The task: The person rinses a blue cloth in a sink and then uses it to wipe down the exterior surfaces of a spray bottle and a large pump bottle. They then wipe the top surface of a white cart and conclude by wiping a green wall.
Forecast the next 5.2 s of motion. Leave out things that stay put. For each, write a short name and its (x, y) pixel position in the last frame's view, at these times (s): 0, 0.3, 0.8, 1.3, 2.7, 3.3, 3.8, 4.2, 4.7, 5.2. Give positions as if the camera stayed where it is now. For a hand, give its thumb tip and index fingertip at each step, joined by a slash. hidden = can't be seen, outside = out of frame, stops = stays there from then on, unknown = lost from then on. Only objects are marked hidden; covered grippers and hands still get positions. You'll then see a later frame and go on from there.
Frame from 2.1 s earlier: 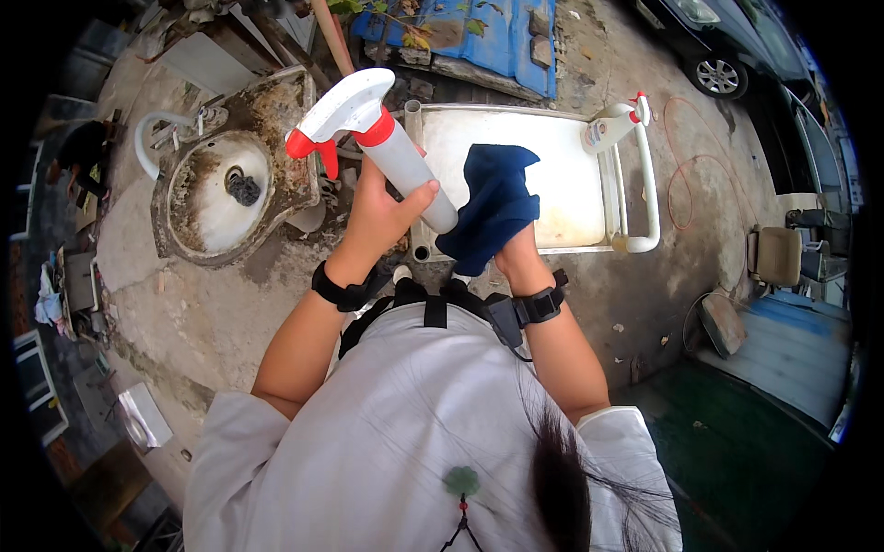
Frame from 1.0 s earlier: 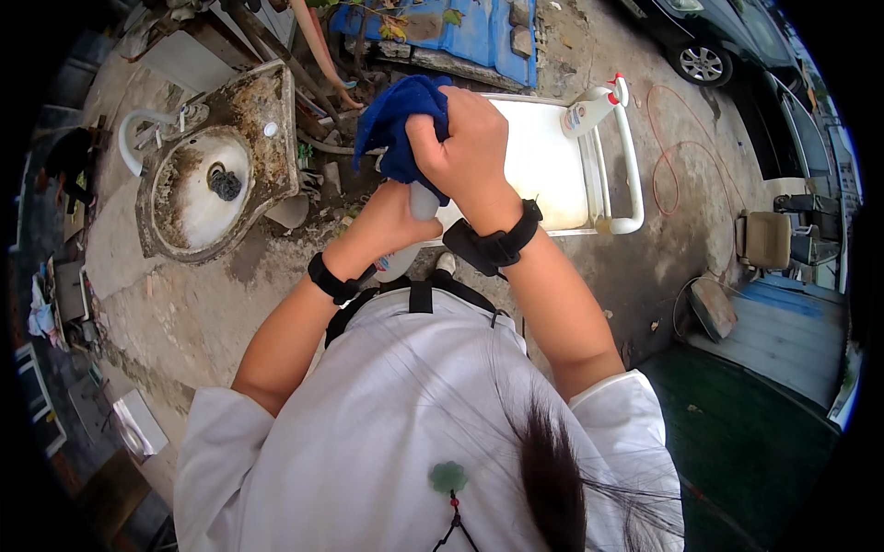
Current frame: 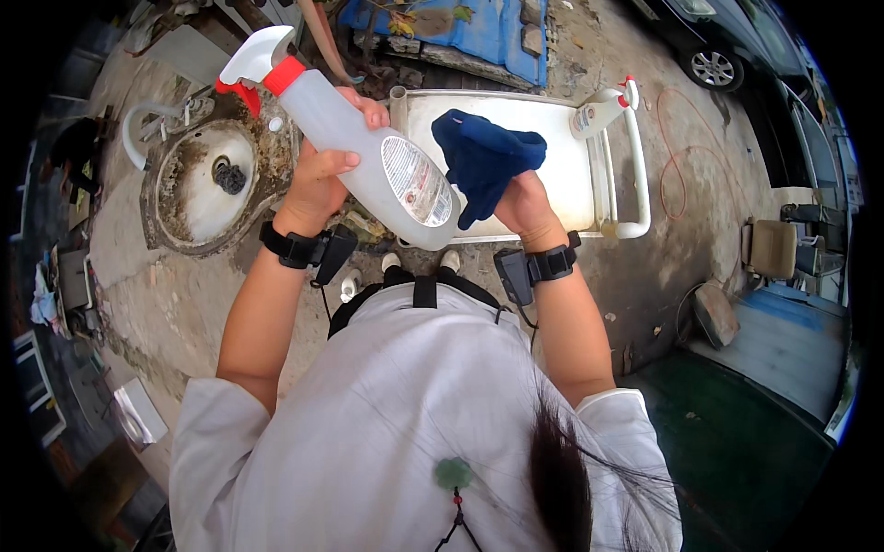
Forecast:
translucent spray bottle with red trigger: (362, 149) (376, 145) (391, 187) (358, 135) (312, 119) (309, 130) (271, 135) (267, 149) (274, 159) (346, 107)
dark blue cloth: (485, 159) (441, 220) (454, 122) (377, 211) (385, 194) (453, 165) (343, 201) (329, 187) (358, 185) (409, 201)
left hand: (358, 162)/(361, 105) (350, 113)/(370, 90) (344, 138)/(359, 120) (323, 126)/(369, 120) (261, 100)/(310, 84) (295, 84)/(296, 85) (313, 139)/(304, 106) (289, 154)/(300, 106) (255, 150)/(260, 128) (241, 121)/(286, 87)
right hand: (518, 153)/(472, 131) (455, 170)/(430, 165) (341, 136)/(343, 68) (386, 260)/(356, 192) (403, 134)/(375, 150) (380, 201)/(401, 142) (318, 174)/(343, 119) (319, 139)/(325, 141) (340, 145)/(344, 129) (393, 142)/(378, 146)

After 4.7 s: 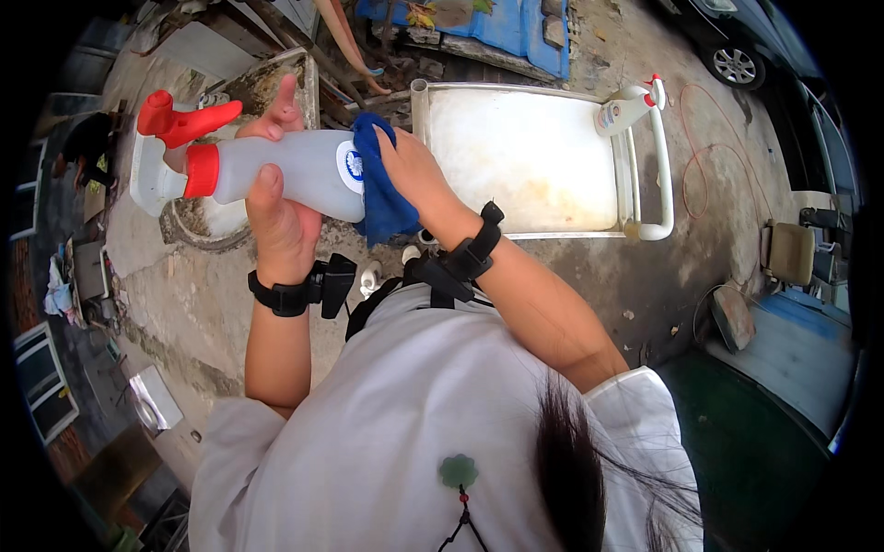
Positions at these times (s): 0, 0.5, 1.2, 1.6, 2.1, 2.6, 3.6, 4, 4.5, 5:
translucent spray bottle with red trigger: (293, 168) (368, 106) (492, 34) (452, 65) (431, 41) (426, 52) (392, 85) (366, 100) (369, 114) (333, 110)
dark blue cloth: (381, 186) (434, 204) (427, 164) (387, 147) (450, 159) (428, 155) (430, 175) (480, 143) (417, 195) (344, 165)
left hand: (273, 161)/(277, 134) (257, 125)/(304, 85) (348, 170)/(360, 158) (375, 102)/(347, 55) (417, 175)/(419, 155) (375, 145)/(400, 138) (420, 158)/(401, 134) (398, 139)/(376, 117) (399, 156)/(378, 135) (326, 132)/(333, 113)
right hand: (362, 146)/(366, 128) (418, 143)/(402, 146) (517, 74)/(499, 59) (449, 139)/(446, 110) (461, 86)/(450, 76) (439, 105)/(449, 95) (447, 112)/(457, 118) (571, 81)/(532, 70) (436, 40)/(406, 47) (418, 193)/(410, 209)

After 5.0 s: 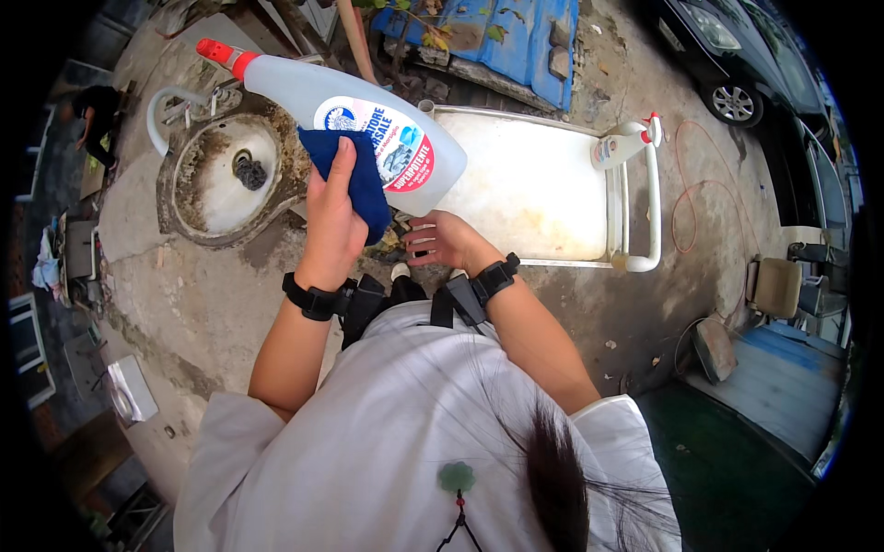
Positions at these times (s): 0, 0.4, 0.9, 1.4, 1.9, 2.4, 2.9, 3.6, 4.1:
translucent spray bottle with red trigger: (352, 121) (345, 114) (363, 133) (329, 145) (349, 142) (350, 119) (376, 119) (404, 132) (409, 136)
dark blue cloth: (356, 177) (474, 161) (509, 137) (395, 155) (423, 161) (430, 181) (437, 194) (489, 186) (469, 187)
left hand: (344, 142)/(350, 124) (356, 143)/(350, 121) (401, 172)/(387, 138) (369, 176)/(354, 148) (392, 174)/(395, 160) (404, 219)/(409, 152) (373, 181)/(401, 148) (387, 200)/(415, 152) (396, 192)/(419, 159)
right hand: (418, 212)/(408, 226) (525, 166)/(516, 140) (599, 142)/(567, 106) (408, 153)/(401, 108) (407, 201)/(426, 162) (427, 206)/(424, 163) (428, 233)/(422, 187) (506, 172)/(473, 142) (476, 171)/(450, 179)

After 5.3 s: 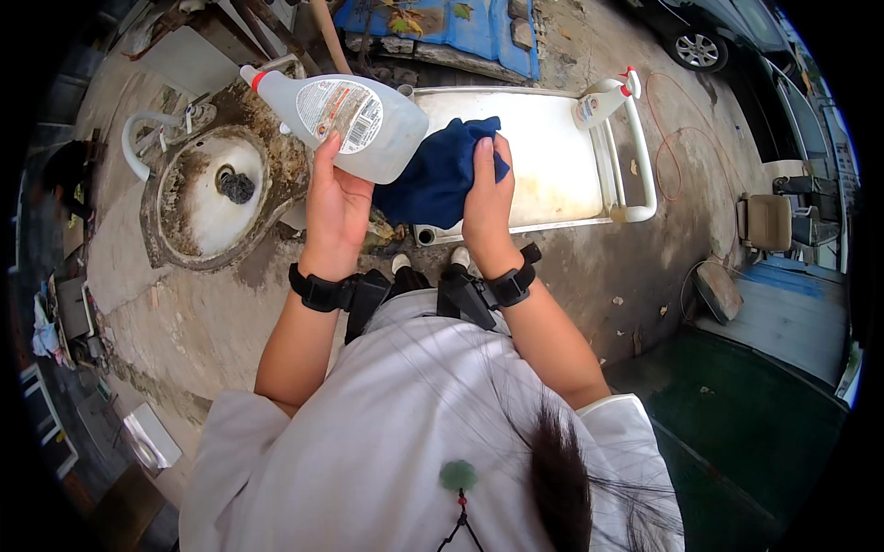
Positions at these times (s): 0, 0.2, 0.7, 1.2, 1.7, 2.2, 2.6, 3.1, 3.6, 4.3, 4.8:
translucent spray bottle with red trigger: (343, 117) (365, 122) (386, 116) (484, 103) (552, 105) (601, 137) (620, 148) (583, 103) stops
dark blue cloth: (439, 177) (423, 184) (460, 150) (577, 125) (607, 142) (628, 171) (615, 185) (586, 142) (590, 144) (408, 263) (419, 284)
left hand: (330, 133)/(343, 112) (348, 137)/(361, 120) (370, 132)/(383, 118) (489, 117)/(483, 106) (552, 121)/(541, 111) (569, 167)/(566, 140) (576, 190)/(571, 164) (468, 236)/(456, 220) (465, 249)/(451, 235) (405, 287)/(401, 272) (378, 313)/(363, 316)
right hand: (486, 138)/(466, 135) (411, 146)/(433, 124) (422, 159)/(463, 96) (556, 119)/(563, 111) (611, 124)/(608, 124) (617, 158)/(627, 145) (611, 150)/(619, 153) (584, 112)/(590, 106) (590, 120)/(610, 120) (399, 267)/(407, 253) (427, 283)/(428, 272)

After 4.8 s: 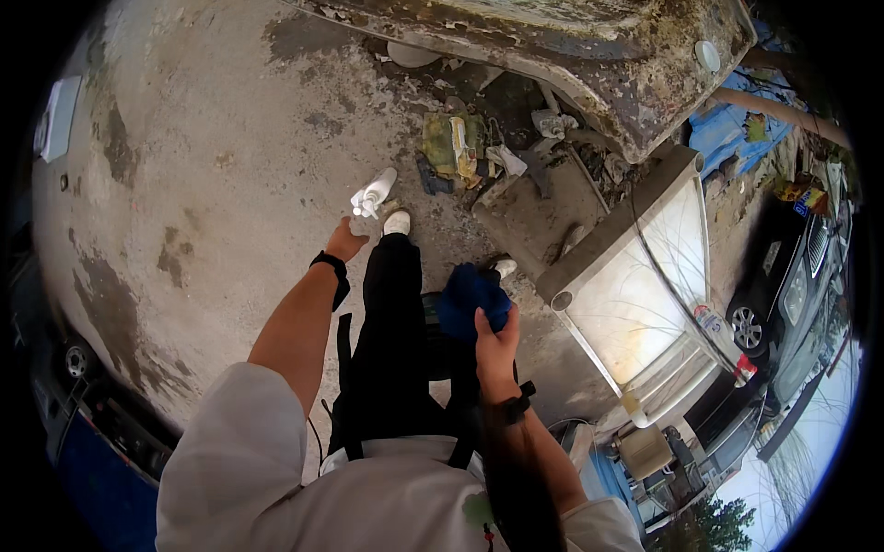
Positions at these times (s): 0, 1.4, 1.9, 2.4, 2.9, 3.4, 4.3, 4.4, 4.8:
dark blue cloth: (471, 299) (650, 388) hidden hidden hidden hidden hidden hidden hidden
large white pump bottle: (374, 192) (772, 519) hidden hidden hidden hidden hidden hidden hidden
right hand: (483, 313)/(494, 299) (702, 371)/(693, 333) unknown

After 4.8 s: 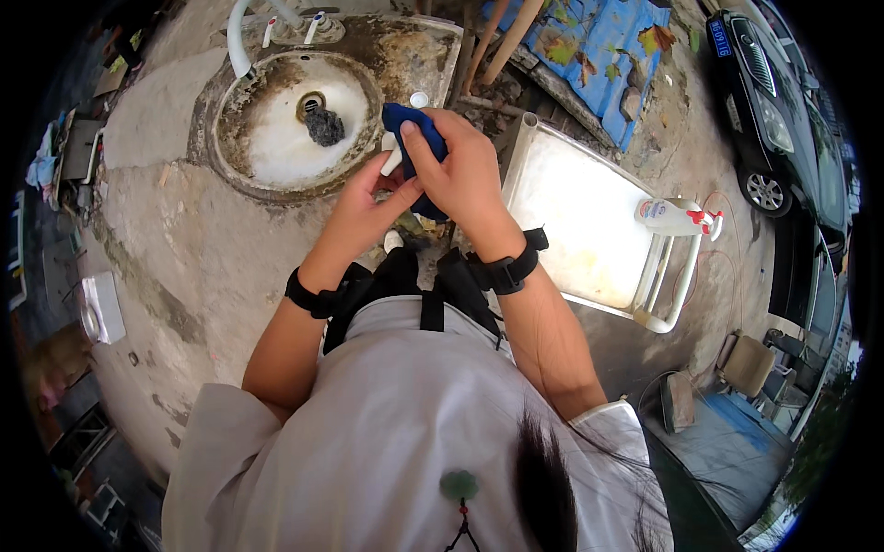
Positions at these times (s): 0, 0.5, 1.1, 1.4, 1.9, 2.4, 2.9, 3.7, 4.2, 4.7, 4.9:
dark blue cloth: (417, 149) (434, 149) (405, 160) (370, 145) (380, 142) (405, 165) (390, 139) (387, 142) (369, 156) (378, 156) (369, 173)
large white pump bottle: (394, 155) (400, 153) (393, 145) (352, 131) (361, 145) (386, 162) (366, 130) (358, 141) (330, 159) (341, 158) (331, 182)
left hand: (420, 189)/(417, 163) (422, 197)/(416, 180) (379, 151)/(384, 124) (348, 144)/(354, 126) (344, 154)/(343, 136) (369, 170)/(370, 150) (371, 164)/(357, 140) (380, 148)/(360, 130) (356, 161)/(335, 140) (373, 163)/(356, 138) (356, 174)/(342, 150)
right hand: (406, 134)/(417, 117) (439, 125)/(438, 124) (416, 135)/(420, 119) (368, 169)/(380, 132) (388, 107)/(395, 98) (391, 115)/(393, 115) (399, 110)/(399, 108) (400, 144)/(403, 136) (380, 162)/(380, 148) (388, 160)/(388, 145) (385, 156)/(388, 143)

